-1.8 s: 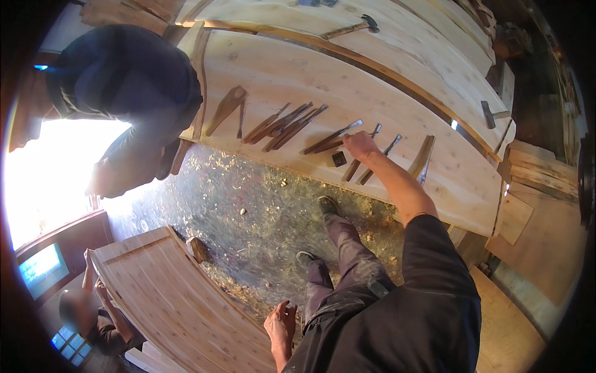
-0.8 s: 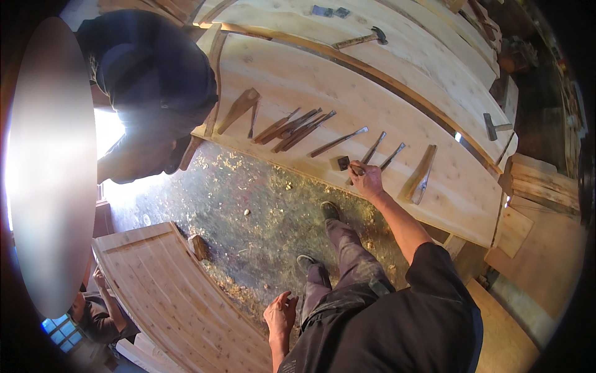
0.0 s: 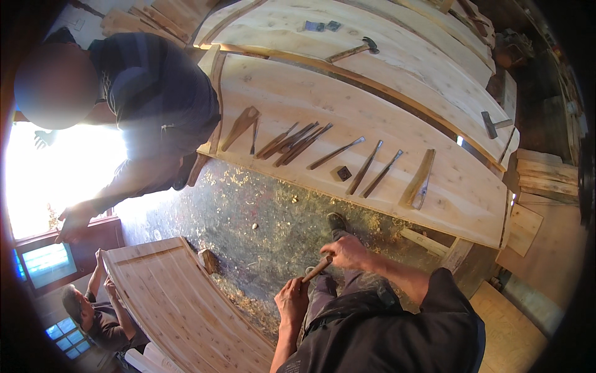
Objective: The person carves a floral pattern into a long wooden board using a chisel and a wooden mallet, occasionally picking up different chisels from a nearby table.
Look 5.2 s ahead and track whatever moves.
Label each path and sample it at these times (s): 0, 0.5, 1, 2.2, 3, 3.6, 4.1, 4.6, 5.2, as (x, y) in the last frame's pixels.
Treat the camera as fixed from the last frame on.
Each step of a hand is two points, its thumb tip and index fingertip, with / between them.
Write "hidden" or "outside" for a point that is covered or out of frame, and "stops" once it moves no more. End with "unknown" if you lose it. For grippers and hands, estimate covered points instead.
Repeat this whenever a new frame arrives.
wooden-handled carving chisel: (315, 270) (287, 275) (295, 274) outside outside outside outside outside outside
club-shaped wooden mallet: (418, 178) (418, 178) (412, 186) (317, 372) outside (263, 372) outside stops
left hand: (306, 282)/(303, 281) (292, 290)/(289, 290) (299, 287)/(295, 289) outside/(299, 372) outside outside outside outside outside
right hand: (324, 261)/(326, 253) (420, 197)/(432, 191) (416, 190)/(424, 193) (311, 362)/(315, 349) outside (243, 369)/(250, 368) outside stops

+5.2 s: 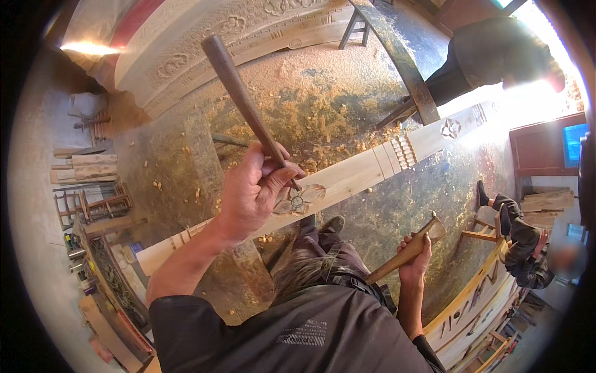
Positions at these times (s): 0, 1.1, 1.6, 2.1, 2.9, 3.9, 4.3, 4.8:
wooden-handled carving chisel: (253, 117) (285, 129) (305, 137) (264, 143) (282, 137) (292, 139) (290, 136) (283, 142)
club-shaped wooden mallet: (410, 250) (406, 256) (434, 226) (453, 152) (478, 121) (494, 82) (522, 54) (429, 108)
left hand: (291, 168)/(283, 156) (304, 183)/(298, 167) (294, 184)/(299, 177) (284, 170)/(278, 156) (294, 175)/(293, 171) (304, 180)/(300, 174) stops
right hand: (428, 234)/(414, 233) (425, 241)/(411, 238) (417, 225)/(425, 212) (395, 123)/(438, 50) (445, 121)/(489, 13) (463, 94)/outside (465, 94)/(499, 4) (426, 97)/(416, 31)

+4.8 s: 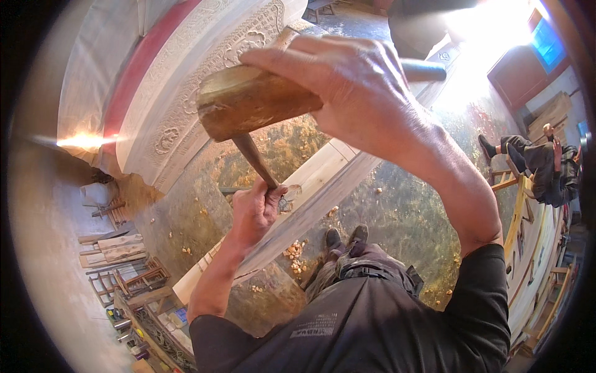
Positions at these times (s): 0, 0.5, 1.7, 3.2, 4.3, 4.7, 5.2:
wooden-handled carving chisel: (259, 163) (259, 165) (208, 200) (213, 189) (233, 182) (243, 185) (254, 177)
club-shaped wooden mallet: (303, 91) (331, 106) (333, 126) (461, 105) (358, 90) (238, 123) (291, 20)
left hand: (283, 187)/(277, 182) (284, 187)/(278, 183) (247, 196)/(236, 196) (259, 192)/(249, 192) (271, 192)/(258, 191) (276, 192)/(264, 191) (277, 191)/(271, 189)
right hand: (305, 85)/(262, 59) (326, 108)/(306, 74) (329, 129)/(317, 105) (455, 77)/(475, 50) (341, 113)/(335, 62) (233, 108)/(187, 91) (252, 71)/(222, 30)

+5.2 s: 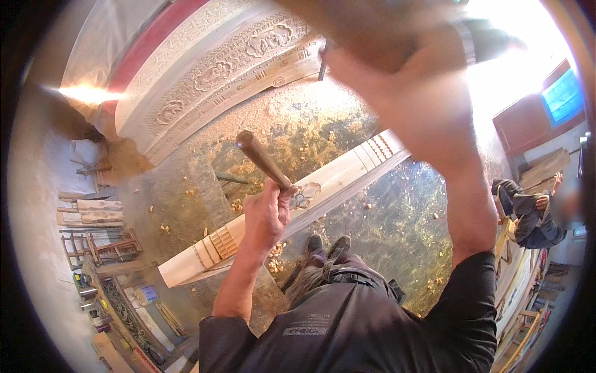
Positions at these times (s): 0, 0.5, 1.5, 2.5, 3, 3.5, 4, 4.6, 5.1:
wooden-handled carving chisel: (270, 168) (266, 169) (245, 179) (237, 251) (254, 271) (265, 269) (270, 268) (279, 268) (247, 239)
club-shaped wooden mallet: (391, 33) (309, 100) (361, 154) (367, 141) (413, 176) (413, 195) (407, 204) (400, 203) (356, 189)
left hand: (291, 187)/(286, 184) (289, 187)/(281, 185) (279, 189)/(275, 186) (277, 220)/(264, 216) (287, 228)/(274, 235) (292, 226)/(278, 228) (292, 227)/(279, 225) (297, 228)/(280, 230) (260, 221)/(244, 216)
right hand: (335, 62)/(324, 12) (320, 87)/(284, 46) (350, 155)/(354, 128) (357, 154)/(367, 129) (397, 178)/(402, 167) (399, 196)/(404, 188) (394, 204)/(398, 197) (387, 208)/(392, 193) (348, 180)/(355, 139)

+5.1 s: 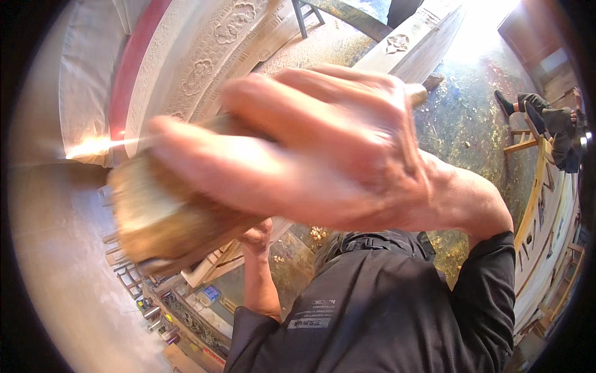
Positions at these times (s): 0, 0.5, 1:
wooden-handled carving chisel: (228, 232) (202, 212) (225, 193)
club-shaped wooden mallet: (237, 177) (106, 175) (242, 145)
left hand: (260, 203)/(241, 203) (256, 193)/(248, 190) (260, 180)/(253, 182)
right hand: (243, 164)/(185, 132) (151, 192)/(129, 169) (163, 168)/(131, 160)

